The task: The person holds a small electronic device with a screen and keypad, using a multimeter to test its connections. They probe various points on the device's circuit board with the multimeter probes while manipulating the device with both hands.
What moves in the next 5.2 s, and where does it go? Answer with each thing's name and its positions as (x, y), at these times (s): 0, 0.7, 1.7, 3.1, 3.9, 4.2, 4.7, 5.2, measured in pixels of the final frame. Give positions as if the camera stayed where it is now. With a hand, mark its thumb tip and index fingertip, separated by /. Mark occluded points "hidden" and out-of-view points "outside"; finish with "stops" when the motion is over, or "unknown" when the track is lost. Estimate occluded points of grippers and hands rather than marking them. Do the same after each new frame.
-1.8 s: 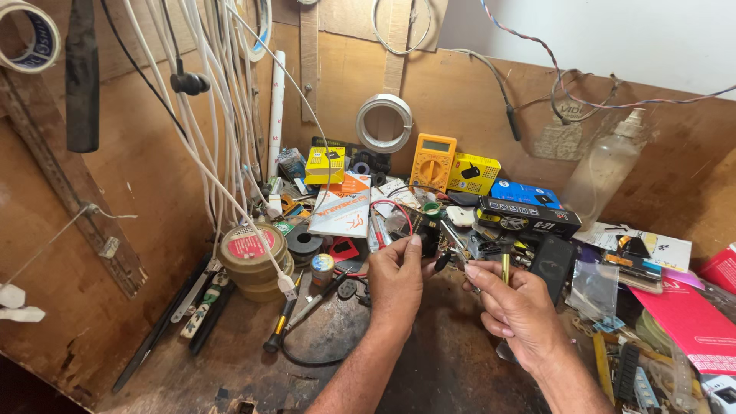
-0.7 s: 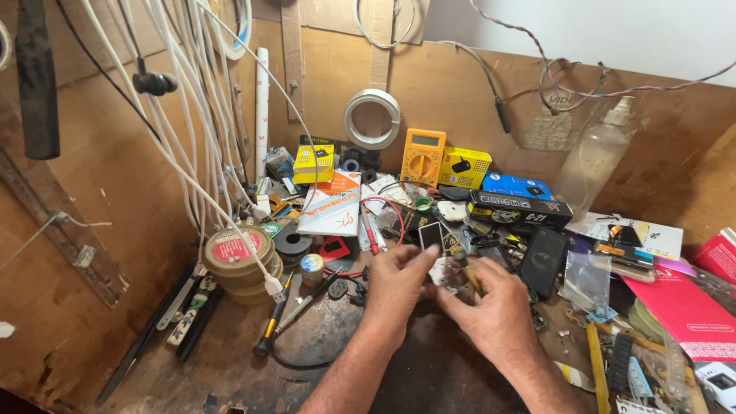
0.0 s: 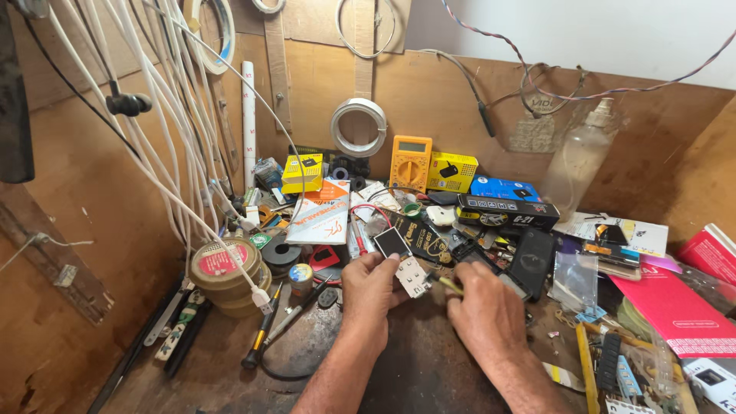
small yellow-handled brush: (450, 284) (470, 273) (470, 275) (458, 280) (463, 281) (485, 267) (475, 276) (441, 296)
left hand: (395, 255)/(402, 257) (408, 270)/(402, 252) stops
right hand: (455, 291)/(459, 282) (446, 283)/(441, 284) (444, 287)/(441, 285) (432, 283)/(435, 271) (432, 283)/(436, 277) (459, 265)/(465, 270) (440, 278)/(446, 273) (436, 299)/(434, 281)

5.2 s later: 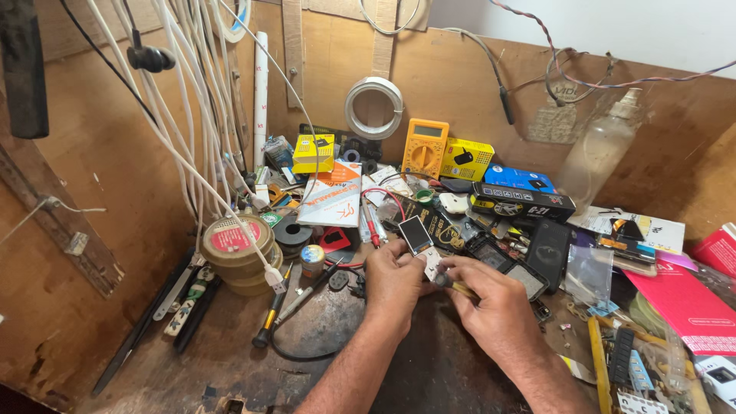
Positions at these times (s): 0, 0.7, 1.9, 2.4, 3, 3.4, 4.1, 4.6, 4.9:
phone circuit board with screen: (423, 250) (435, 242) (444, 293) (443, 290) (440, 292) (442, 293) (449, 289) (450, 297) (450, 297)
small yellow-handled brush: (459, 287) (484, 269) (521, 287) (479, 260) (491, 254) (492, 253) (508, 263) (496, 252) (491, 265)
red multimeter probe: (371, 229) (371, 229) (371, 229) (371, 229) (371, 229) (371, 229) (371, 229) (394, 214) (409, 205)
left hand: (423, 256)/(426, 245) (431, 253)/(433, 234) (437, 263)/(430, 244) (445, 273)/(438, 245) (448, 278)/(440, 245) (449, 281)/(441, 246) (430, 267)/(424, 244) (395, 241)/(395, 228) (384, 240)/(383, 224)
right hand: (453, 291)/(452, 272) (449, 268)/(453, 271) (485, 276)/(496, 265) (455, 262)/(467, 251) (465, 254)/(464, 254) (463, 251)/(467, 255) (480, 253)/(487, 254) (491, 255)/(499, 248) (483, 269)/(495, 261)

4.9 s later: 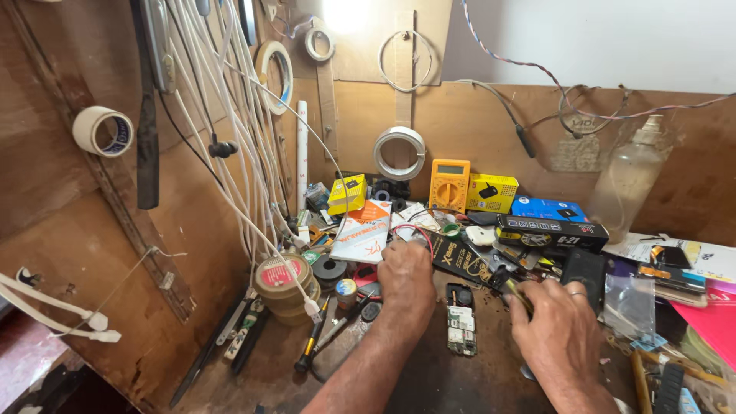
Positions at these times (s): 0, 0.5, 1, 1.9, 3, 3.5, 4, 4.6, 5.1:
red multimeter probe: (433, 242) (456, 224) (491, 284) (481, 271) (448, 263) (457, 265) (491, 257) (503, 259) (493, 252)
black multimeter probe: (338, 327) (338, 327) (338, 327) hidden (469, 289) (471, 292) (492, 295) (487, 265) (490, 266)
left hand: (415, 273)/(414, 259) (446, 241)/(432, 233) (460, 308)/(454, 300) (389, 303)/(396, 276) (460, 262)/(467, 278) (468, 273)/(479, 281) (483, 271)/(498, 269) (436, 204)/(419, 190) (471, 205)/(435, 193)
right hand: (511, 300)/(524, 292) (506, 288)/(518, 289) (486, 289)/(474, 296) (499, 284)/(511, 265) (484, 291)/(471, 283) (476, 295)/(461, 288) (476, 299)/(476, 277) (493, 284)/(498, 269) (488, 277)/(499, 258)

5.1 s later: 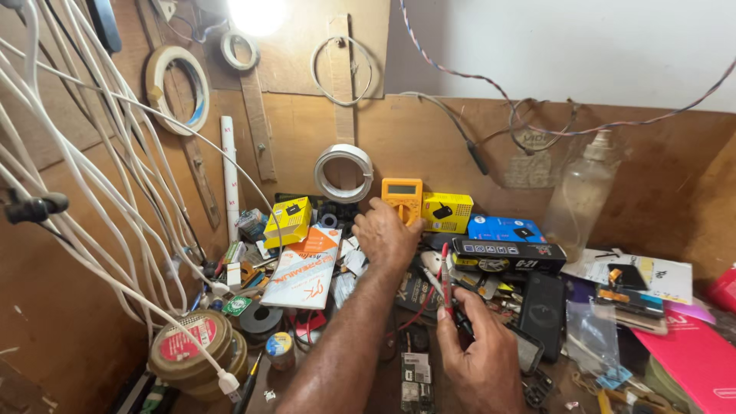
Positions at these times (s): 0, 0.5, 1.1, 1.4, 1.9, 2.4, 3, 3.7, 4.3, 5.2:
left hand: (422, 220)/(383, 209) (421, 217)/(380, 214) (377, 212)/(386, 206) (375, 223)/(385, 218) (371, 226)/(385, 213) (384, 221)/(394, 212) (404, 223)/(404, 216) (402, 216)/(392, 211) (403, 211)/(390, 207) (399, 211)/(388, 206)

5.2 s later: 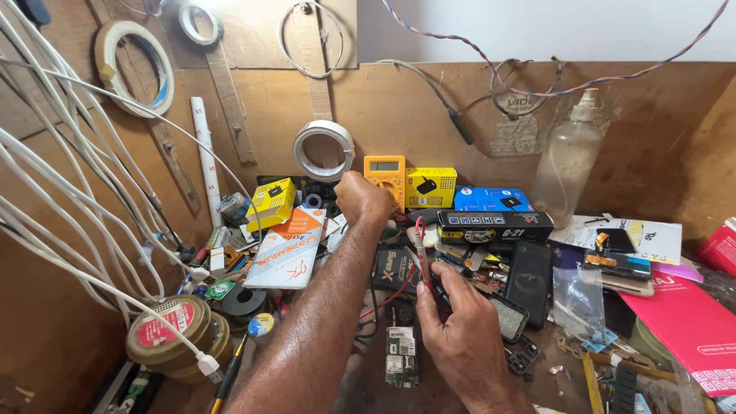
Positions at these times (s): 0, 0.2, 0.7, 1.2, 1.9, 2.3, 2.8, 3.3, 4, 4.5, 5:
red multimeter probe: (422, 258) (421, 257) (426, 257) (394, 283) (336, 290) (352, 290) (356, 330) (369, 335) stops
black multimeter probe: (427, 276) (427, 277) (432, 276) (402, 324) (400, 309) (436, 314) (465, 323) (471, 340) (466, 341) stops
left hand: (382, 191)/(370, 186) (385, 189)/(370, 186) (371, 170)/(372, 184) (388, 268)/(397, 282) (367, 287)/(360, 271) (372, 299)/(375, 284) (381, 347)/(380, 332) (387, 350)/(384, 339) (382, 348)/(379, 339) (380, 342)/(380, 335) (390, 350)/(380, 342)
right hand: (420, 288)/(432, 263) (422, 289)/(432, 266) (425, 291)/(438, 267) (403, 341)/(400, 295) (413, 321)/(413, 297) (428, 310)/(423, 307) (448, 337)/(443, 321) (453, 349)/(453, 343) (449, 352)/(447, 348) stops

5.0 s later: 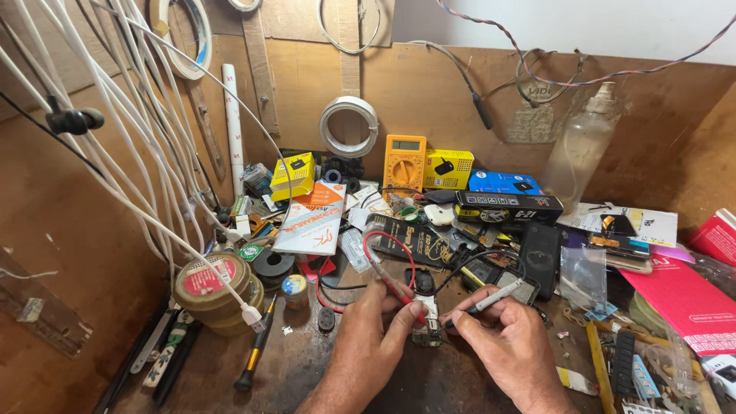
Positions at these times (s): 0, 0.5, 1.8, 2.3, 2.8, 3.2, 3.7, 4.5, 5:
phone circuit board with screen: (425, 313) (425, 313) (425, 313) (425, 313) (423, 290) (427, 293) (424, 288) (435, 279) (436, 285)
red multimeter probe: (396, 290) (397, 288) (421, 285) (386, 268) (355, 253) stops
black multimeter probe: (486, 301) (484, 300) (454, 285) (417, 248) (382, 215) stops
left hand: (417, 305)/(405, 299) (416, 306)/(405, 299) (457, 302)/(442, 286) (370, 208)/(345, 214) (435, 311)/(394, 287) (423, 310)/(398, 285) (425, 284)/(421, 275) (432, 280)/(436, 279) (431, 288)/(449, 279)
right hand: (461, 316)/(460, 313) (460, 315)/(461, 313) (454, 311)/(449, 287) (475, 288)/(478, 274) (488, 283)/(494, 275) (487, 282)/(491, 275) (453, 300)/(458, 294) (443, 304)/(450, 294) (437, 316)/(441, 270)

